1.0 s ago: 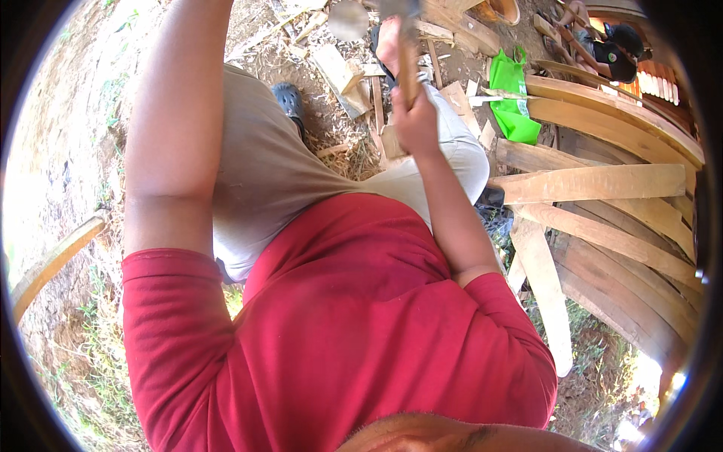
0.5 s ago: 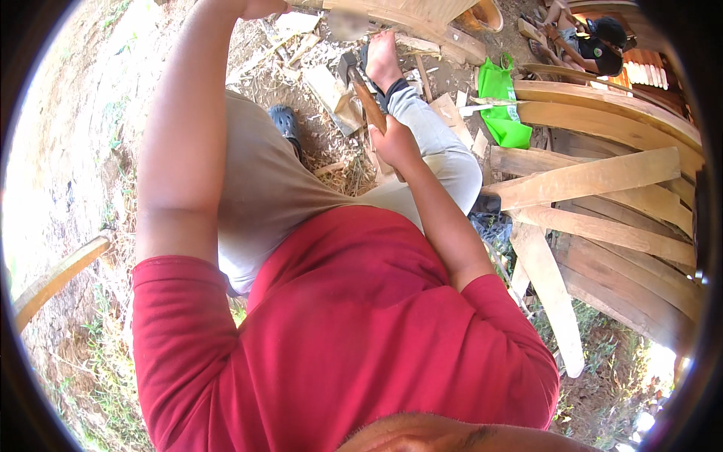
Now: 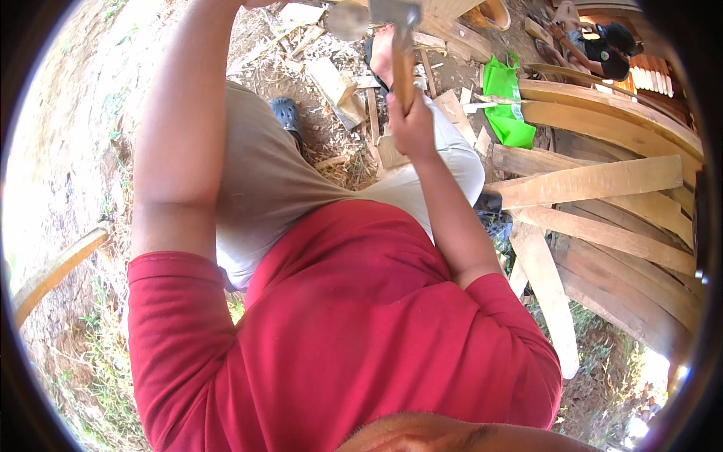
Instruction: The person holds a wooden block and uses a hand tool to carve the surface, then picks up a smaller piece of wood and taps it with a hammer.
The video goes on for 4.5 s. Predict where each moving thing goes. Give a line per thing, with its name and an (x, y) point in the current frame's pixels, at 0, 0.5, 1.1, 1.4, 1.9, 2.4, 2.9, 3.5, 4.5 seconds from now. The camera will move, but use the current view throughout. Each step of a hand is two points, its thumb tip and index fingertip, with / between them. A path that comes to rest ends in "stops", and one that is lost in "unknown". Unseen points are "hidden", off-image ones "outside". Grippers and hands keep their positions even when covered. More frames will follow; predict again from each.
hatchet with wooden handle: (403, 66) (362, 94) (412, 93) (473, 133) (487, 159) (484, 152) (476, 155) (474, 157) (549, 10)
small pale wooden block: (328, 80) (328, 80) (328, 80) (328, 80) (294, 57) (295, 60) (392, 10) outside (136, 18)
left hand: outside outside (284, 2)/(255, 0) (294, 33)/(279, 27) (283, 81)/(274, 68) (285, 82)/(276, 77) (358, 13)/(355, 23) outside outside
right hand: (386, 107)/(395, 106) (369, 119)/(380, 118) (407, 108)/(407, 115) (465, 142)/(460, 149) (483, 167)/(474, 172) (481, 161)/(472, 167) (471, 161)/(465, 166) (467, 160)/(461, 166) (548, 11)/(527, 19)

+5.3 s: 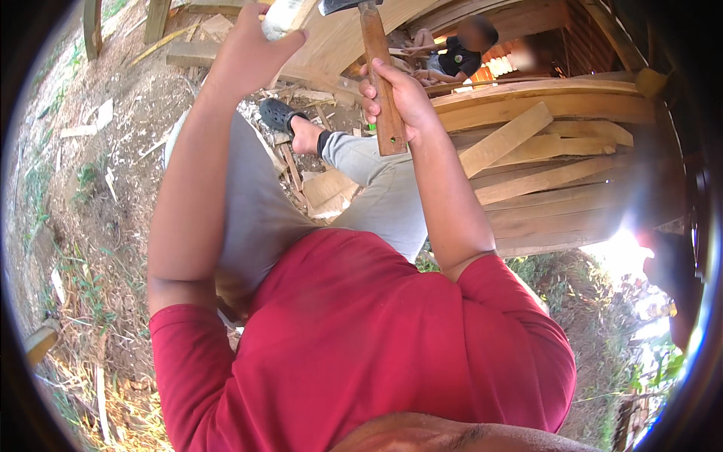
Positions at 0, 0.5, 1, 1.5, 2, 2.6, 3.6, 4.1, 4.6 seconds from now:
hatchet with wooden handle: (378, 62) (381, 61) (377, 58) (371, 70) (340, 70) (415, 114) hidden hidden hidden
small pale wooden block: (287, 16) (269, 15) (275, 4) (282, 5) outside outside outside (286, 26) (250, 10)
left hand: (306, 32)/(268, 11) (288, 31)/(256, 17) (286, 35)/(250, 17) (287, 44)/(257, 21) (273, 42)/(256, 11) outside (296, 12)/outside (267, 42)/(262, 27) (228, 33)/(219, 17)
right hand: (376, 63)/(366, 75) (380, 55)/(367, 68) (377, 59)/(366, 72) (369, 72)/(358, 84) (336, 72)/(332, 85) (421, 126)/(434, 134) (375, 253)/(380, 269) (376, 251)/(381, 265) (394, 245)/(397, 257)

